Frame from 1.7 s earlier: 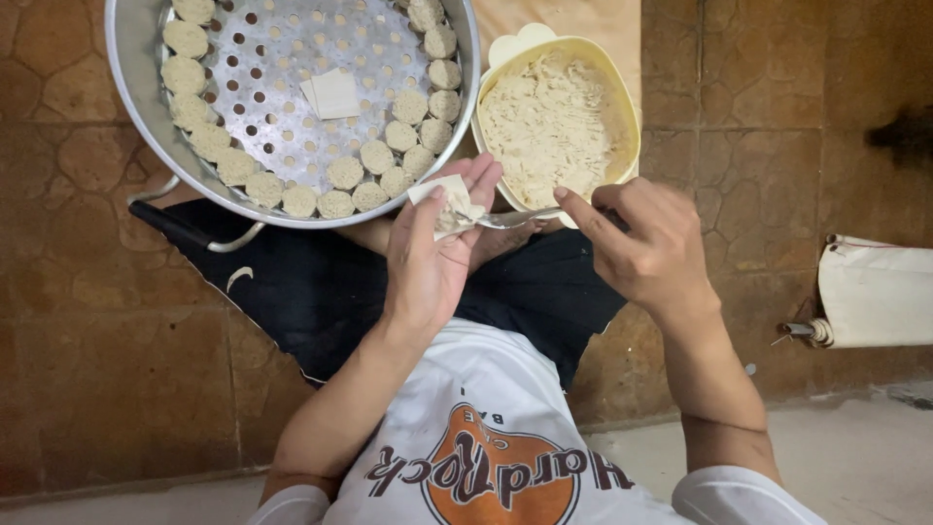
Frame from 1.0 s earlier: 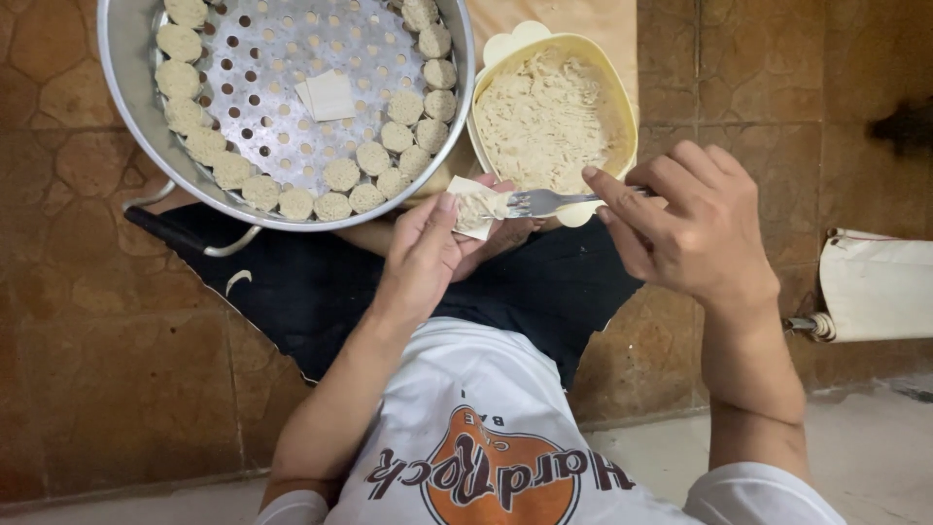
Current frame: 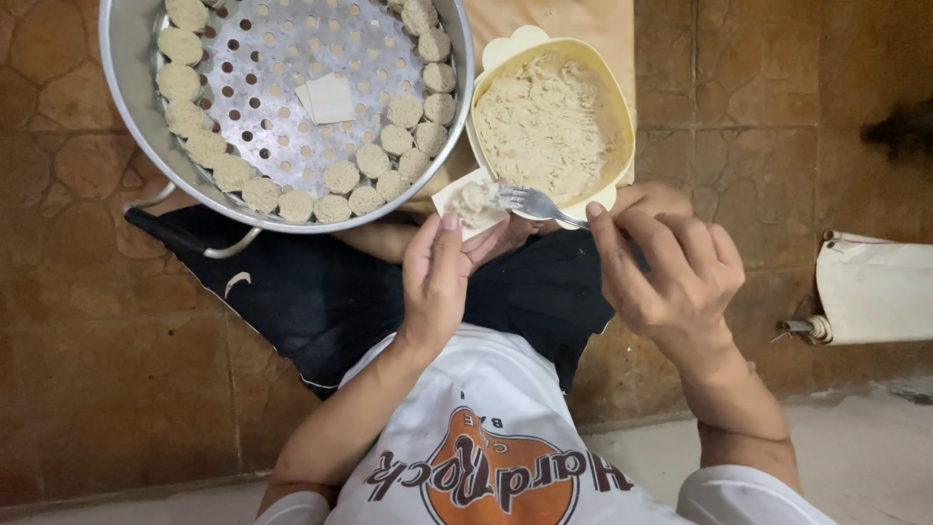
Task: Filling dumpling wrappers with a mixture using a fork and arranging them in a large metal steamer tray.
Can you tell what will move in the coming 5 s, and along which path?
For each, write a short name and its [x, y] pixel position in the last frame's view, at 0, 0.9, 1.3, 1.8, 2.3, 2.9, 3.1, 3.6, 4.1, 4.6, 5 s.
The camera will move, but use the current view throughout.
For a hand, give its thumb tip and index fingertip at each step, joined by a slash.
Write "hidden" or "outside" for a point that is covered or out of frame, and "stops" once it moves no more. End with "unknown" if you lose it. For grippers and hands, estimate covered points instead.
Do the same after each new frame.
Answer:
metal fork: [563, 217] [543, 226] [565, 225] [571, 218] [550, 229] [546, 230] [552, 225] [527, 236] [518, 242] [525, 238] [527, 246]
dumpling wrapper with filling: [471, 204] [469, 211] [466, 210] [476, 219] [462, 213] [454, 210] [459, 222] [439, 226] [441, 224] [437, 228] [423, 226]
left hand: [453, 222]/[487, 204] [446, 198]/[478, 177] [441, 197]/[471, 173] [458, 206]/[484, 174] [409, 195]/[474, 159] [430, 197]/[457, 153] [397, 187]/[464, 167] [423, 191]/[448, 176] [419, 183]/[453, 162] [425, 199]/[457, 155] [401, 184]/[424, 170]
right hand: [620, 214]/[593, 200] [605, 209]/[600, 205] [599, 209]/[596, 212] [619, 218]/[613, 227] [595, 237]/[560, 222] [585, 229]/[559, 223] [591, 227]/[564, 221] [565, 245]/[537, 228] [560, 256]/[523, 229] [567, 257]/[530, 227] [569, 264]/[531, 238]

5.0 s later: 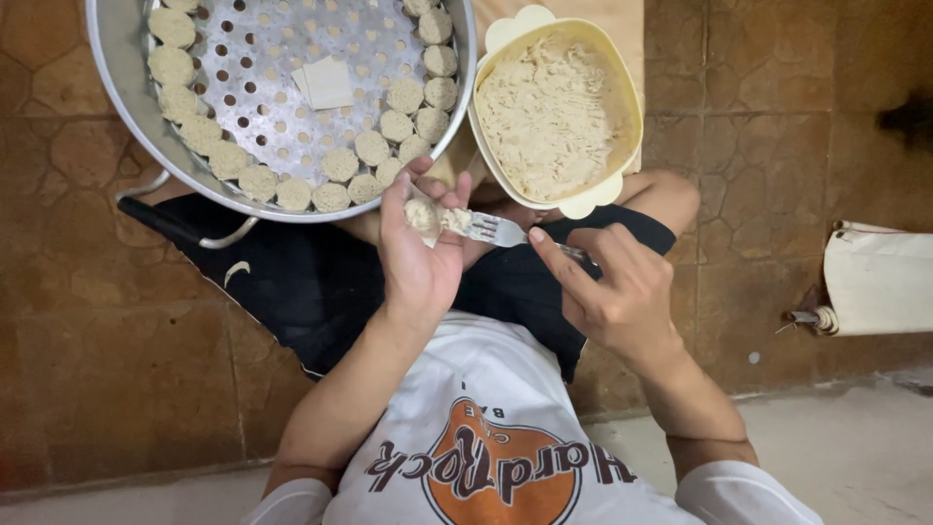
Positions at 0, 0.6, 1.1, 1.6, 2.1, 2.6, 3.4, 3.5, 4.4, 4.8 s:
metal fork: [528, 238] [520, 242] [514, 245] stops
left hand: [401, 174]/[424, 160] [420, 181]/[448, 132] [422, 195]/[416, 146] [418, 193]/[418, 152] [414, 207]/[420, 167] [413, 191]/[408, 142] [414, 181]/[424, 152] [414, 178]/[426, 151] [422, 184]/[431, 151] [412, 182]/[420, 161]
right hand: [571, 257]/[532, 230] [564, 255]/[524, 227] [554, 266]/[519, 237] [562, 263]/[521, 237] [560, 264]/[515, 239] [558, 265]/[515, 238] [563, 269]/[524, 240] [557, 268]/[517, 237] [562, 257]/[519, 237] [558, 270]/[519, 236]

